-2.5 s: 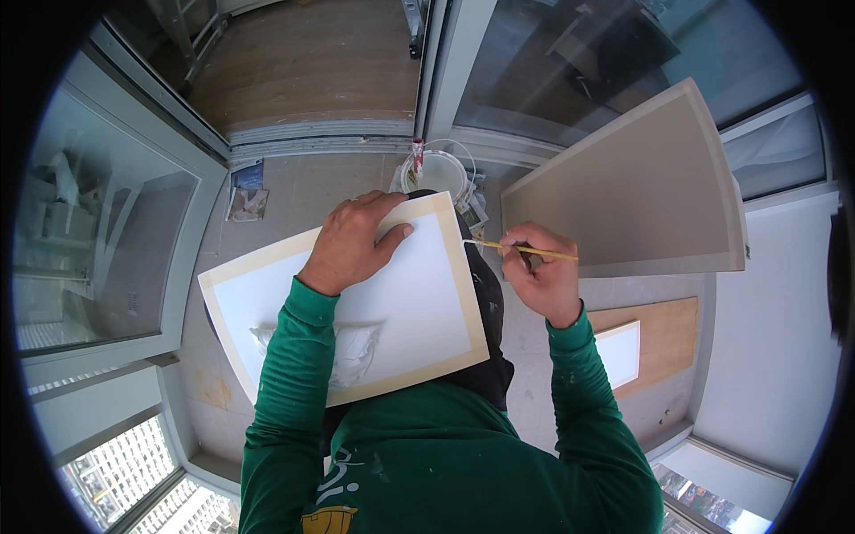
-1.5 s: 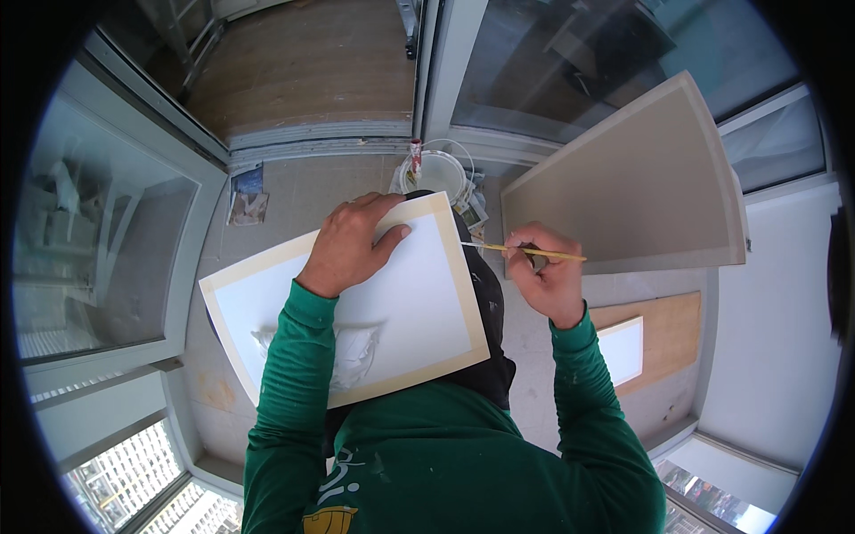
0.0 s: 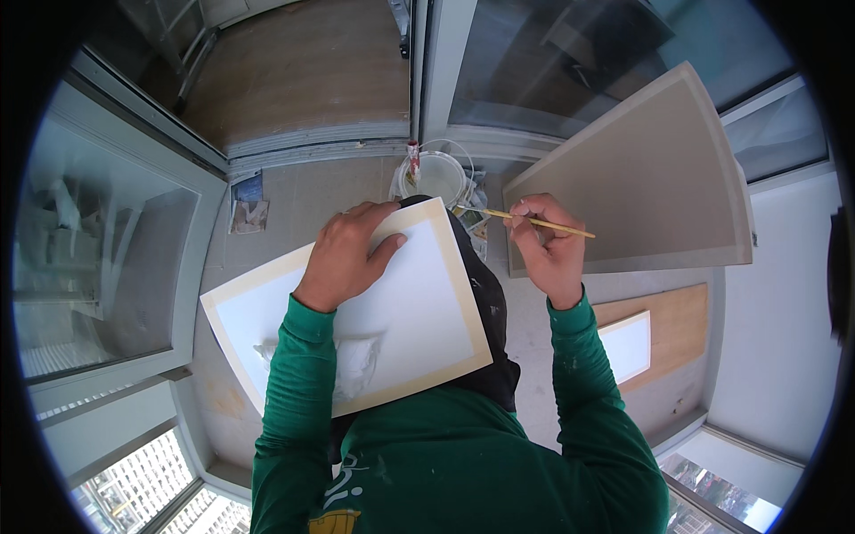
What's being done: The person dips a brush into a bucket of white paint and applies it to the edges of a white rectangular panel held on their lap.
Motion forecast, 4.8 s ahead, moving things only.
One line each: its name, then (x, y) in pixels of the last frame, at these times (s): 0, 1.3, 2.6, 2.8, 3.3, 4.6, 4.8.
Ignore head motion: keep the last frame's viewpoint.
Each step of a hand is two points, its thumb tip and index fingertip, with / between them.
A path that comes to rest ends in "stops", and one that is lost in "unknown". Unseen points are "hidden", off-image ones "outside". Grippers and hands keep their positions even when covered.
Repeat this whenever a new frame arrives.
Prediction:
thin wooden paintbrush: (526, 220) hidden (476, 199) (488, 205) (532, 232) (539, 271) (538, 272)
left hand: (394, 237)/(392, 209) (371, 246)/(368, 211) (373, 243)/(368, 213) (378, 238)/(374, 210) (393, 237)/(390, 210) stops
right hand: (513, 218)/(514, 211) (423, 191)/(427, 191) (471, 202)/(469, 197) (484, 203)/(483, 201) (538, 233)/(535, 227) (528, 276)/(528, 268) (527, 275)/(527, 268)

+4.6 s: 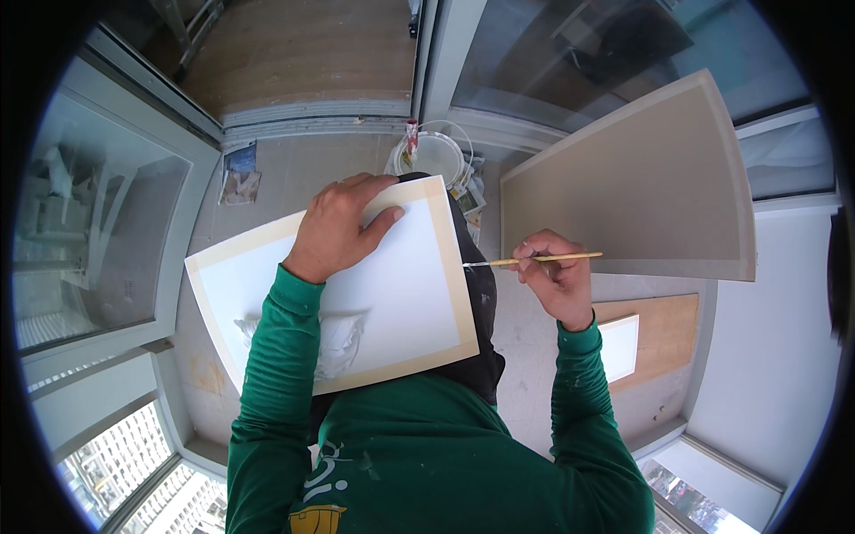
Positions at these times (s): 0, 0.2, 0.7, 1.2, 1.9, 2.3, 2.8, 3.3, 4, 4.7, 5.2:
thin wooden paintbrush: (533, 259) (532, 260) (531, 259) (531, 255) (526, 246) (526, 252) (525, 249) (524, 243) (523, 246) (525, 262) (524, 256)
right hand: (521, 263)/(522, 254) (521, 262)/(521, 254) (519, 261)/(519, 255) (519, 258)/(519, 251) (515, 249)/(514, 242) (514, 254)/(513, 248) (513, 250)/(512, 244) (513, 245)/(512, 239) (510, 248)/(511, 241) (512, 265)/(509, 258) (512, 258)/(511, 251)

